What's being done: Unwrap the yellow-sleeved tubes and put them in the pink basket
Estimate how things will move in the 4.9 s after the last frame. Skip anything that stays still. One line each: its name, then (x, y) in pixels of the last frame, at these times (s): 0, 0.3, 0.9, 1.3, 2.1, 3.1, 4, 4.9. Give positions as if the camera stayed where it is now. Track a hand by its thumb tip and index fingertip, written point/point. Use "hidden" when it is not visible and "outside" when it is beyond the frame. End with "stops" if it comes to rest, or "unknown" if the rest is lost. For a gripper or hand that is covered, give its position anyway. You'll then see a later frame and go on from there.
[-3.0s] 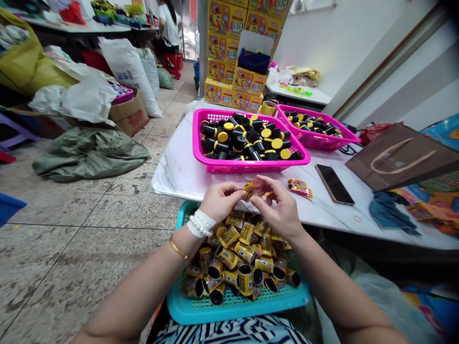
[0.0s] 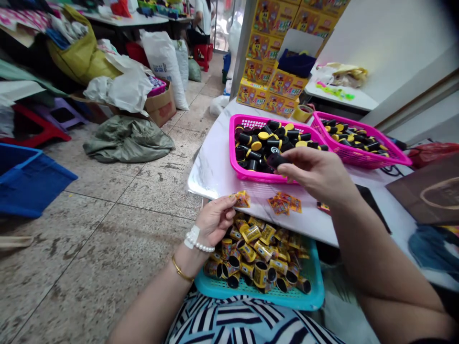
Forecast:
yellow printed sleeve: (242, 199) (248, 199) (240, 191) (245, 190) (249, 189) (245, 206) (247, 207) (251, 209)
black tube with yellow cap: (277, 161) (267, 186) (249, 200) (244, 200) (248, 198) (262, 207) stops
left hand: (239, 200)/(237, 201) (246, 200)/(245, 200) (243, 212)/(239, 192) (247, 205)/(245, 190) (247, 206)/(250, 193) (247, 207)/(246, 205) (245, 206)/(247, 205) (250, 207)/(251, 209)
right hand: (274, 167)/(279, 162) (267, 188)/(266, 187) (247, 208)/(246, 187) (251, 205)/(248, 183) (247, 200)/(259, 200) (270, 206)/(268, 198) (263, 214)/(268, 203) (265, 207)/(269, 204)

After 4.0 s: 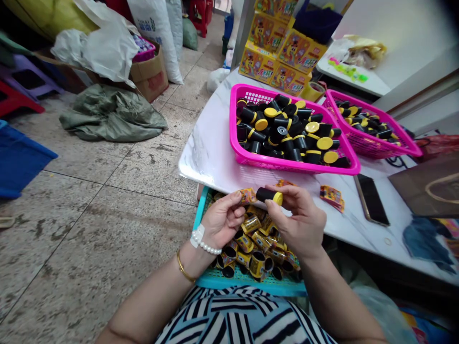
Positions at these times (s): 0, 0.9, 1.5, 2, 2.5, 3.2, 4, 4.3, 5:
yellow printed sleeve: (247, 196) (252, 198) (251, 214) (251, 221) (251, 222) (254, 222) (252, 226) (254, 227) hidden
black tube with yellow cap: (269, 196) (268, 197) (263, 214) (256, 220) (255, 223) (258, 223) (254, 231) (255, 229) hidden
left hand: (245, 194)/(247, 193) (251, 195)/(251, 198) (258, 233)/(257, 204) (255, 220)/(252, 213) (261, 224)/(260, 215) (261, 232)/(265, 220) (259, 223)/(256, 239) (257, 219)/(258, 229) (266, 210)/(260, 208)
right hand: (265, 204)/(272, 192) (269, 197)/(273, 193) (264, 227)/(271, 208) (261, 230)/(262, 213) (258, 233)/(263, 218) (263, 232)/(256, 212) (261, 236)/(259, 234) (257, 241)/(255, 223) (281, 195)/(279, 196)

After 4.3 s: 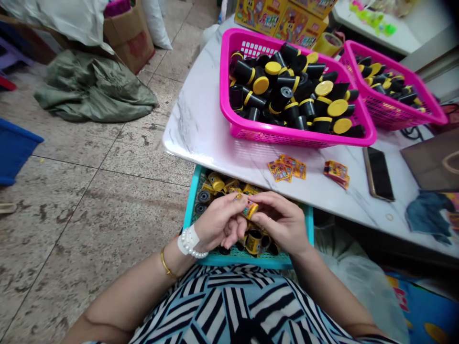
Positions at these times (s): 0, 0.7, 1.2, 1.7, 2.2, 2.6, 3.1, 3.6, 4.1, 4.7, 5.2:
yellow printed sleeve: hidden (280, 165) (268, 176) (266, 185) (261, 184) (242, 190) (260, 155) (267, 155) (266, 155) (264, 171) (248, 188)
black tube with yellow cap: hidden hidden hidden hidden hidden hidden (348, 99) (295, 156) (293, 155) (281, 175) (258, 190)
left hand: (252, 198)/(253, 208) (262, 188)/(257, 186) (267, 181)/(262, 194) (255, 187)/(264, 185) (258, 189)/(257, 192) (242, 178)/(238, 193) (264, 154)/(249, 160) (271, 152)/(252, 156) (270, 151)/(258, 157) (261, 163)/(253, 168) (264, 195)/(259, 182)
right hand: (252, 221)/(250, 202) (281, 172)/(278, 173) (274, 176)/(274, 190) (278, 180)/(285, 207) (263, 188)/(270, 208) (299, 151)/(292, 163) (344, 103)/(348, 87) (297, 164)/(300, 142) (295, 162)/(300, 147) (279, 185)/(284, 165) (257, 204)/(264, 177)

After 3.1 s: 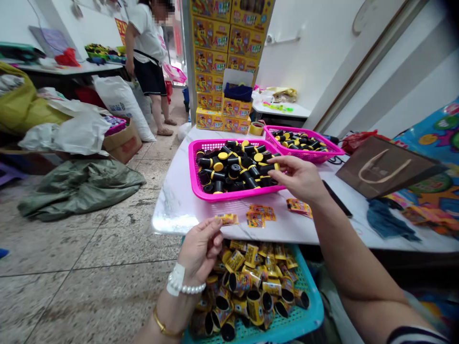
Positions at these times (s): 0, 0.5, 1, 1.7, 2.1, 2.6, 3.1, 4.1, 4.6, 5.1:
yellow printed sleeve: (227, 219) (232, 217) (232, 218) (235, 230) (227, 248) (228, 252) (238, 256) (231, 260) (234, 272) hidden
black tube with yellow cap: (268, 169) (249, 214) (247, 214) (245, 230) (235, 247) (232, 252) (241, 256) (235, 265) (235, 276) hidden
left hand: (227, 220)/(222, 224) (232, 216)/(224, 220) (232, 215)/(228, 219) (229, 225)/(228, 228) (240, 250)/(236, 239) (234, 249)/(233, 246) (245, 265)/(248, 246) (235, 250)/(237, 261) (240, 259)/(236, 279) (239, 235)/(234, 234)
right hand: (267, 172)/(266, 163) (251, 220)/(249, 204) (249, 219)/(250, 206) (247, 238)/(245, 222) (237, 262)/(232, 237) (240, 260)/(234, 240) (247, 265)/(248, 249) (243, 272)/(241, 262) (247, 246)/(243, 237) (253, 220)/(252, 218)

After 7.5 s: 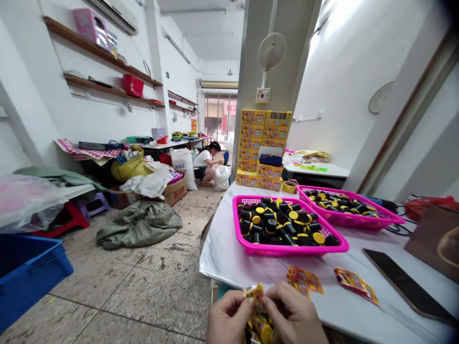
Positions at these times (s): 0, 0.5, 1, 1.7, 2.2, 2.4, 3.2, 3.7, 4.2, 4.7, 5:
yellow printed sleeve: (255, 294) (251, 277) (260, 273) (274, 280) (270, 286) (270, 286) (273, 308) (277, 311) (276, 314) (279, 321) (279, 321)
black tube with yellow cap: hidden hidden (277, 231) (288, 273) (285, 288) (282, 286) (279, 310) (282, 313) (279, 315) (282, 326) (281, 326)
left hand: (254, 297)/(255, 304) (253, 281)/(251, 287) (260, 271)/(255, 276) (272, 283)/(270, 286) (270, 283)/(269, 288) (267, 281)/(269, 291) (277, 303)/(279, 304) (277, 307)/(281, 313) (291, 335)/(282, 302) (279, 314)/(278, 330) (280, 310)/(280, 328)
right hand: (266, 298)/(267, 310) (274, 229)/(274, 224) (279, 235)/(274, 226) (287, 279)/(288, 263) (283, 297)/(283, 278) (281, 298)/(285, 280) (288, 323)/(284, 301) (294, 330)/(287, 308) (289, 331)/(286, 309) (289, 341)/(285, 320) (291, 340)/(286, 326)

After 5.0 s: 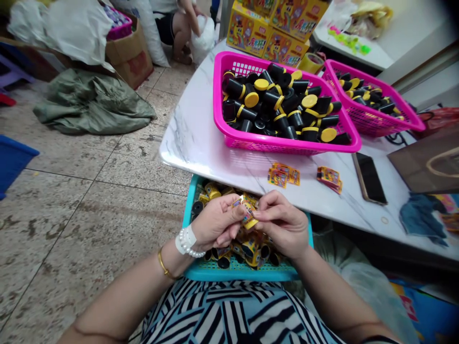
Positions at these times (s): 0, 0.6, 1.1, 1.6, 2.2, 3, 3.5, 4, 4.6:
yellow printed sleeve: (245, 211) (248, 209) (232, 200) hidden hidden hidden hidden hidden hidden
black tube with yellow cap: (247, 215) (248, 213) (231, 198) hidden hidden hidden hidden hidden hidden
yellow printed sleeve: hidden hidden hidden (265, 181) (265, 191) (260, 191) (231, 192) (220, 185) (238, 174)
left hand: (251, 206)/(244, 213) (252, 205)/(248, 219) (245, 206)/(237, 204) (268, 187)/(260, 184) (247, 187)/(247, 198) (239, 194)/(240, 199) (229, 195)/(227, 202) (222, 177)/(218, 185) (236, 172)/(225, 179)
right hand: (253, 224)/(253, 217) (254, 221)/(255, 218) (267, 195)/(269, 178) (270, 190)/(267, 181) (272, 184)/(271, 205) (267, 194)/(268, 208) (234, 201)/(243, 218) (236, 98)/(242, 82) (270, 182)/(268, 163)

